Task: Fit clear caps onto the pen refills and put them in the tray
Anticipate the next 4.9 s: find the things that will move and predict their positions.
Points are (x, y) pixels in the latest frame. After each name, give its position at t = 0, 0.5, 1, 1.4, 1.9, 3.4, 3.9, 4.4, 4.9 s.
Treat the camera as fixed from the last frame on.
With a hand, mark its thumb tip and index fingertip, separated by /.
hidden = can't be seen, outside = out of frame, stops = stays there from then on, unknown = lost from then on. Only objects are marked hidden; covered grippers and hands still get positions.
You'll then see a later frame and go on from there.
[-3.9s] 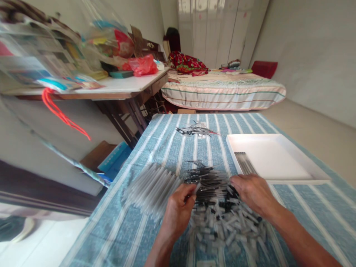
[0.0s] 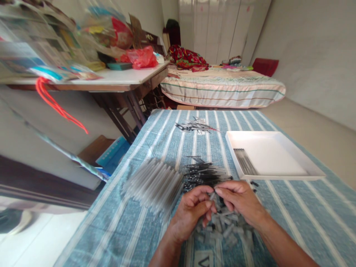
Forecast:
translucent gray pen barrel: (210, 200) (212, 203) (218, 214) (218, 212) (217, 210) (218, 212) (205, 212) (200, 203) (198, 194)
left hand: (212, 202)/(213, 192) (216, 206)/(216, 200) (222, 220)/(223, 216) (222, 216)/(222, 211) (222, 216)/(221, 210) (224, 223)/(219, 221) (212, 200)/(208, 206) (200, 188)/(196, 192) (195, 186)/(192, 183)
right hand: (216, 189)/(212, 194) (218, 195)/(218, 203) (223, 207)/(239, 219) (223, 203)/(231, 213) (221, 204)/(227, 211) (220, 200)/(232, 214) (229, 179)/(232, 184) (231, 184)/(233, 187) (227, 215)/(226, 215)

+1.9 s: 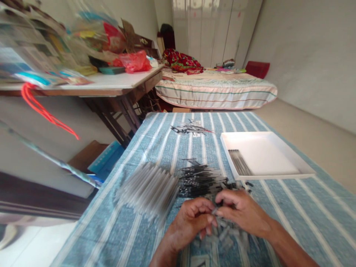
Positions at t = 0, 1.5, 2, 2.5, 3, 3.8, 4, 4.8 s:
translucent gray pen barrel: (212, 214) (217, 214) (201, 216) (195, 207) (193, 199) (194, 200) (194, 201) (197, 205)
clear pen cap: hidden hidden hidden hidden (220, 214) (218, 215) (217, 217) (212, 220)
left hand: (217, 220)/(216, 214) (219, 227)/(214, 225) (206, 204)/(202, 210) (195, 192)/(191, 196) (189, 190)/(187, 187) (188, 190)/(186, 188) (190, 190)/(188, 188) (195, 193)/(193, 193)
right hand: (216, 207)/(222, 215) (214, 204)/(227, 217) (224, 181)/(227, 186) (227, 186)/(228, 189) (222, 218)/(221, 218) (213, 226)/(214, 219) (211, 231)/(214, 227) (211, 232)/(216, 234)

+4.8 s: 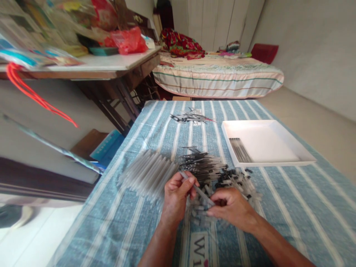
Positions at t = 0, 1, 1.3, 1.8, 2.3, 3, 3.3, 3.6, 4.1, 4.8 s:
translucent gray pen barrel: (196, 188) (193, 180) (196, 179) (249, 139) (246, 147) stops
clear pen cap: (210, 202) (206, 189) hidden hidden hidden hidden hidden hidden hidden hidden
left hand: (195, 177)/(192, 177) (189, 174)/(188, 175) (193, 176)/(192, 176) (195, 176)/(193, 175) (197, 177)/(195, 177) (180, 172)/(179, 171) (180, 173)/(178, 172) (178, 174)/(177, 170) (172, 177)/(171, 174) (188, 178)/(187, 174)
right hand: (209, 213)/(213, 214) (204, 192)/(205, 197) (202, 189)/(201, 194) (250, 148)/(250, 149) (247, 152)/(250, 156) (251, 150)/(254, 155) (240, 159)/(241, 166) (219, 177)/(222, 185) (212, 180)/(213, 183) (213, 179)/(211, 180)

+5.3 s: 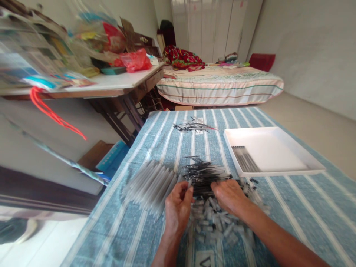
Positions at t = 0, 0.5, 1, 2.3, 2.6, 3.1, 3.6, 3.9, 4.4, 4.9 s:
translucent gray pen barrel: (188, 189) (188, 189) (196, 190) (199, 194) (200, 196) (203, 197) (204, 198) (204, 198) (206, 200) (208, 203)
left hand: (193, 187)/(191, 186) (193, 188)/(192, 186) (201, 194)/(200, 185) (200, 199)/(203, 186) (203, 199)/(205, 189) (204, 201)/(208, 192) (205, 201)/(208, 192) (205, 200)/(207, 194) (209, 203)/(210, 203) (212, 208)/(210, 204)
right hand: (219, 191)/(216, 191) (224, 187)/(220, 188) (232, 180)/(227, 181) (224, 191)/(224, 195) (226, 196)/(225, 202) (214, 189)/(212, 190) (210, 191)/(207, 191) (209, 192)/(207, 192) (211, 198)/(210, 201) (211, 200)/(211, 201)

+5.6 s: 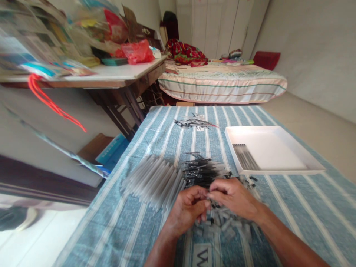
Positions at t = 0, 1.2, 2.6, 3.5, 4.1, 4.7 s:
translucent gray pen barrel: (207, 197) (210, 196) (193, 199) (194, 189) (196, 189) (197, 187)
left hand: (211, 203)/(209, 202) (211, 200)/(213, 209) (193, 182)/(190, 185) (186, 179)/(182, 181) (191, 182)/(188, 183) (196, 183)/(192, 184)
right hand: (209, 192)/(216, 201) (210, 191)/(217, 200) (213, 194)/(214, 195) (215, 204)/(217, 201) (214, 200)/(214, 201) (209, 198)/(210, 206)

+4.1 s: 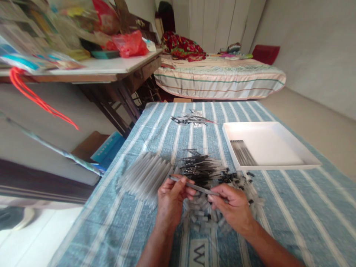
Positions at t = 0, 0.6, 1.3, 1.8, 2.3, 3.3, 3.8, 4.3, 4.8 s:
translucent gray pen barrel: (192, 186) (193, 185) (249, 144) (252, 153) stops
translucent gray pen barrel: hidden hidden hidden hidden hidden (183, 180) (190, 183) (198, 189) (197, 187)
black pen refill: hidden hidden hidden hidden hidden (213, 174) (214, 174) (213, 179) (201, 182)
left hand: (187, 179)/(185, 180) (192, 180)/(189, 182) (186, 175)/(182, 174) (174, 175)/(173, 175) (180, 185)/(181, 187) (186, 182)/(186, 182) (192, 186)/(195, 182) (199, 191)/(202, 193) (198, 192)/(200, 188)
right hand: (211, 196)/(211, 198) (206, 195)/(207, 203) (254, 152)/(253, 154) (254, 155)/(255, 160) (251, 152)/(253, 158) (228, 174)/(228, 179) (236, 174)/(231, 178) (233, 172)/(229, 175) (212, 185)/(204, 181)

